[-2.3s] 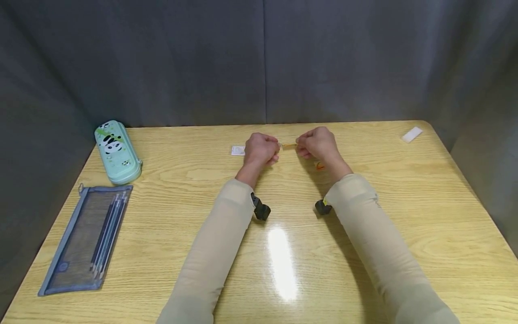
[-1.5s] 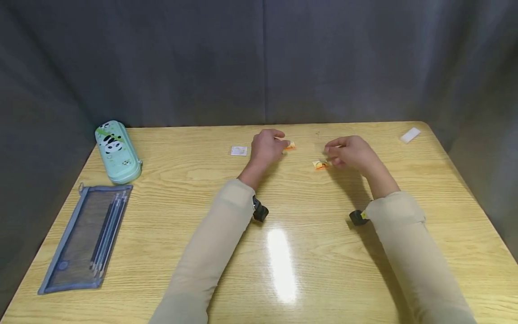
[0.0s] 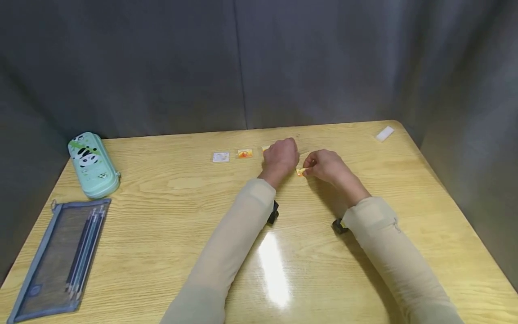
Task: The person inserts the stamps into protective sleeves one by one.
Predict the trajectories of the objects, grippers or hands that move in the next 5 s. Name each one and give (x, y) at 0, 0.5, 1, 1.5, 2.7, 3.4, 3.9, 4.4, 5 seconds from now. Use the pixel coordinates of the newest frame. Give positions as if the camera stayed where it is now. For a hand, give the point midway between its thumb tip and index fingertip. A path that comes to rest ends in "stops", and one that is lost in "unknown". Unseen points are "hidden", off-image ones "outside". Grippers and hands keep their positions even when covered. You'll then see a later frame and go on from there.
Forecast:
orange and yellow stamp: (302, 172) (301, 152) (285, 146) (282, 143) (274, 144) (275, 141) (275, 141) (274, 140) (275, 137)
clear plastic stamp sleeve: hidden (279, 134) (260, 147) (249, 148) (254, 146) stops
left hand: (293, 153) (277, 139) (258, 148) (249, 148) stops
right hand: (303, 170) (301, 153) (287, 143) (281, 144) (277, 145) (279, 142) stops

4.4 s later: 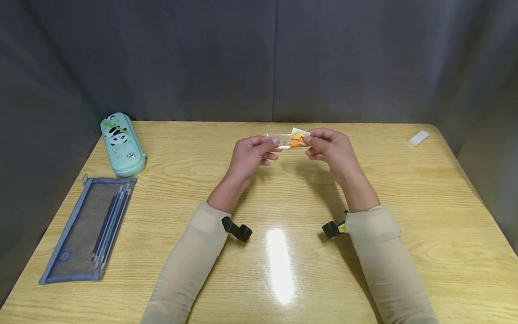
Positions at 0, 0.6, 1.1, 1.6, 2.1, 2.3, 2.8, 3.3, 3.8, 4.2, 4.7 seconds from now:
orange and yellow stamp: (300, 136) (301, 132) (300, 134) (298, 135) (298, 133) (296, 135) (294, 143) (292, 145) stops
right hand: (303, 139) (305, 136) (303, 137) (302, 138) (301, 137) (300, 139) (299, 145) (296, 146) stops

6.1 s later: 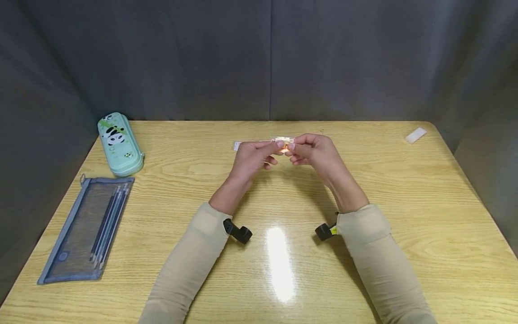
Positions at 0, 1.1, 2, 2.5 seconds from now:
orange and yellow stamp: (284, 144) (283, 142) (296, 131) (305, 130)
clear plastic stamp sleeve: (282, 144) (282, 142) (296, 131) (304, 130)
left hand: (283, 145) (277, 141) (289, 132) (297, 129)
right hand: (289, 148) (292, 141) (307, 134) (313, 133)

